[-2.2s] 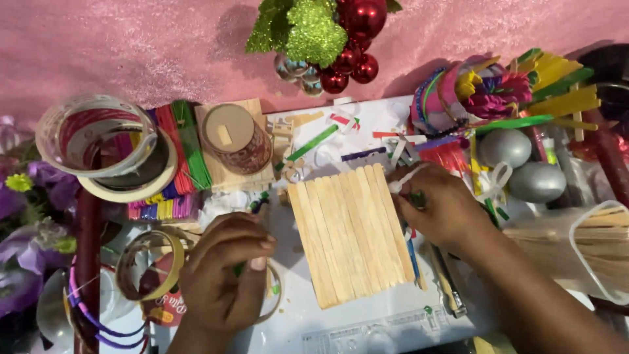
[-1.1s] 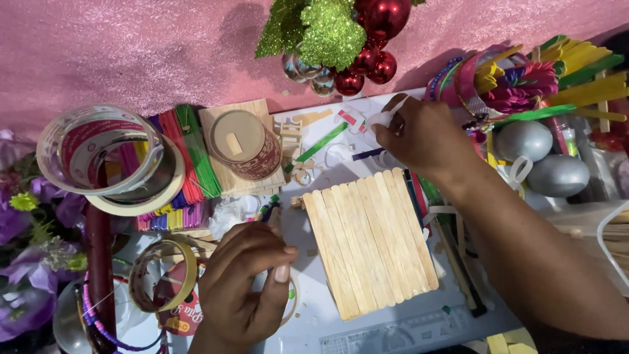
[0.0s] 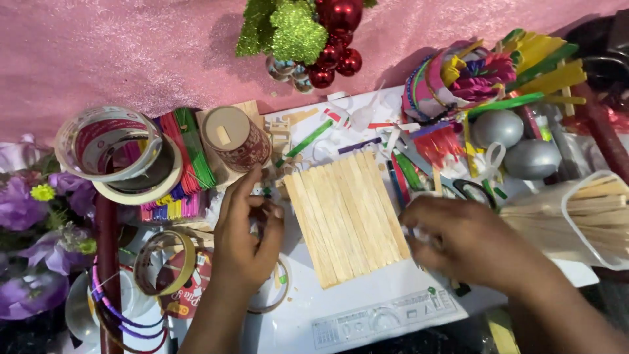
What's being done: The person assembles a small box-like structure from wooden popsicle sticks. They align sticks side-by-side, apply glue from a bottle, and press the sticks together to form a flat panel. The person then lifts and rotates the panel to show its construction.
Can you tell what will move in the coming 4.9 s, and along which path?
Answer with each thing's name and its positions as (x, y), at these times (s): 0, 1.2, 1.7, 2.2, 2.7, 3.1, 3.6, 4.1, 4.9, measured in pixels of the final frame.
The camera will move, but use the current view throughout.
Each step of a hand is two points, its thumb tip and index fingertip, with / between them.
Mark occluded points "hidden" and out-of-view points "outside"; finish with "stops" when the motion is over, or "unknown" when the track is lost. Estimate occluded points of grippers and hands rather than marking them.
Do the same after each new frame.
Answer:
wooden popsicle-stick box: (346, 217) (359, 228) (359, 229) (364, 230) (367, 242) (369, 245) (372, 247) stops
red popsicle stick: hidden hidden hidden hidden hidden hidden (484, 55) (435, 103) (350, 185)
left hand: (271, 212)/(258, 169) (302, 252)/(285, 238) (311, 250)/(294, 238) (310, 240)/(285, 226) (316, 256)/(297, 236) (317, 262)/(296, 236) (320, 264)/(302, 236) stops
right hand: (411, 241)/(402, 226) (390, 204)/(381, 190) (380, 206)/(376, 193) (423, 199)/(413, 185) (553, 40)/(534, 37) (501, 52)/(478, 44) (501, 51)/(493, 42) (625, 58)/(611, 84) (429, 214)/(432, 207)

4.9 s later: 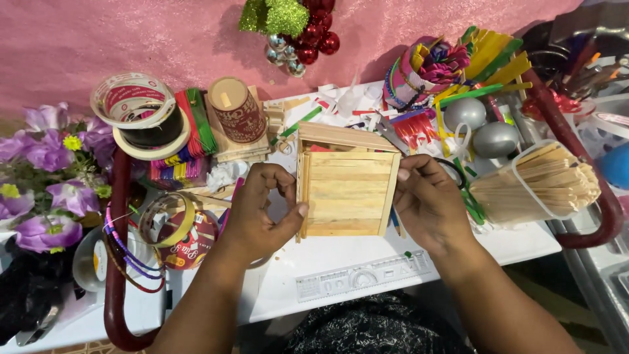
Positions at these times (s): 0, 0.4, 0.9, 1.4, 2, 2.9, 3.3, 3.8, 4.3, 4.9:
red popsicle stick: (332, 149) (333, 148) (331, 148) (337, 149) (338, 148) (336, 149) (357, 150) (350, 151) (338, 147) (336, 146)
left hand: (302, 207)/(287, 184) (302, 207)/(289, 184) (301, 208)/(288, 184) (301, 209)/(289, 186) (300, 208)/(288, 183) (299, 206)/(287, 179) (296, 204)/(284, 175) (298, 207)/(287, 178) (292, 202)/(283, 175) (291, 201)/(282, 167)
right hand: (400, 174)/(402, 168) (398, 163)/(398, 164) (396, 158)/(395, 157) (400, 154)/(400, 156) (399, 156)/(397, 158) (398, 155)/(393, 162) (413, 160)/(409, 168) (409, 160)/(405, 168) (404, 163)/(403, 172) (400, 161)/(400, 171)

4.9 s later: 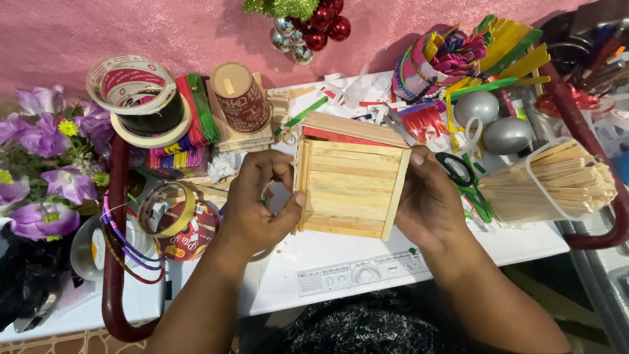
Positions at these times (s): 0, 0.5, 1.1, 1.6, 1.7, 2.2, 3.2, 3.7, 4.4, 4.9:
wooden popsicle-stick box: (352, 179) (351, 182) (352, 181) (328, 172) (323, 172) (333, 170) (334, 162) (359, 142) (369, 91) (411, 72)
red popsicle stick: (344, 138) (339, 146) (348, 139) (423, 168) (422, 169) (453, 204) hidden hidden (404, 200) (415, 191)
left hand: (296, 195)/(287, 159) (298, 196)/(289, 137) (298, 189)/(291, 148) (274, 168)/(262, 136) (267, 164)/(255, 133) (256, 155)/(242, 128) (247, 160)/(241, 149) (269, 159)/(268, 136) (290, 169)/(277, 164) (292, 171)/(300, 163)
right hand: (411, 156)/(410, 167) (413, 160)/(410, 167) (417, 160)/(414, 165) (455, 172)/(455, 177) (466, 175)/(468, 177) (496, 183)/(496, 181) (380, 121)/(366, 115) (385, 132)/(374, 127) (386, 150)/(376, 140) (401, 144)/(395, 129)

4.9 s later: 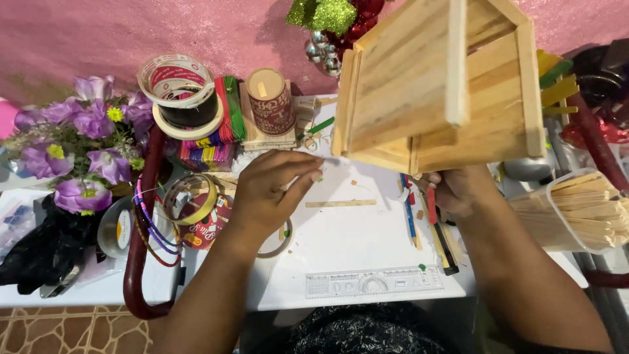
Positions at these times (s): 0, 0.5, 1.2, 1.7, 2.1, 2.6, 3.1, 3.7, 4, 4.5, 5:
wooden popsicle-stick box: (437, 88) (412, 109) (363, 109) (389, 144) (377, 155) (344, 153) (348, 143) (349, 155) (355, 166) (358, 169) (364, 173)
red popsicle stick: (431, 205) (426, 211) (427, 203) (427, 187) (427, 174) (428, 158) (440, 153) (440, 153) hidden hidden hidden
left hand: (316, 170)/(324, 163) (343, 194)/(334, 175) (314, 159)/(313, 142) (299, 193)/(329, 148) (333, 249)/(307, 125) (306, 216)/(305, 147) (301, 168)/(298, 134) (297, 163)/(283, 126) (317, 177)/(312, 156) (317, 180)/(318, 173) (315, 187)/(326, 168)
right hand: (422, 157)/(417, 143) (419, 160)/(411, 148) (409, 164)/(399, 148) (410, 160)/(407, 148) (404, 156)/(400, 141) (406, 159)/(400, 151) (412, 148)/(407, 142) (415, 147)/(411, 146) (408, 154)/(406, 152) (407, 151)/(408, 148) (401, 145)/(401, 131)

